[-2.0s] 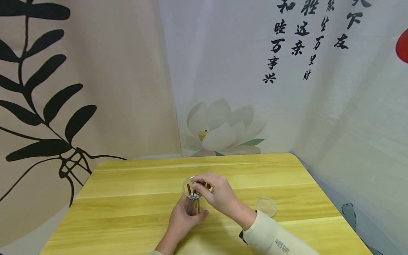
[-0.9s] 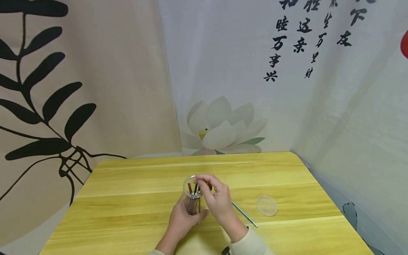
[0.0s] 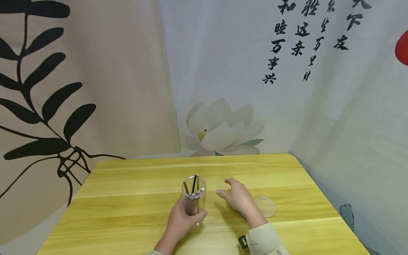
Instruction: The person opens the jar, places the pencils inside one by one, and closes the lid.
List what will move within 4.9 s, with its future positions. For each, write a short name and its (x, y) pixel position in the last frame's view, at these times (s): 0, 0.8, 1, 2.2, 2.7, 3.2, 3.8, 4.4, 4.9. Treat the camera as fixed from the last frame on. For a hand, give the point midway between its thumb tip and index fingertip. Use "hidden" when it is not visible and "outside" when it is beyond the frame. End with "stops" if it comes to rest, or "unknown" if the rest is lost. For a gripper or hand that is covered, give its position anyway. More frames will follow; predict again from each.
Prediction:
teal pencil: (243, 215) (215, 205) (230, 217) (217, 179) (205, 186) (200, 193) stops
right hand: (216, 184) (212, 202) (213, 196) (220, 171) (203, 181) (199, 185) (200, 184) (198, 185) (197, 187)

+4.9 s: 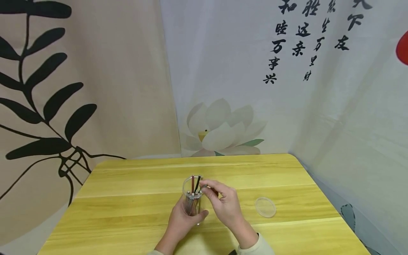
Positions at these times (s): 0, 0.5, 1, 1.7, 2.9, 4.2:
clear round lid: (265, 208) (265, 208) (265, 208) hidden (266, 208) (236, 174)
left hand: (199, 202) (200, 202) (200, 202) (199, 202) (192, 202) (142, 215)
right hand: (198, 186) (198, 188) (204, 183) (228, 189) (249, 196) (221, 175)

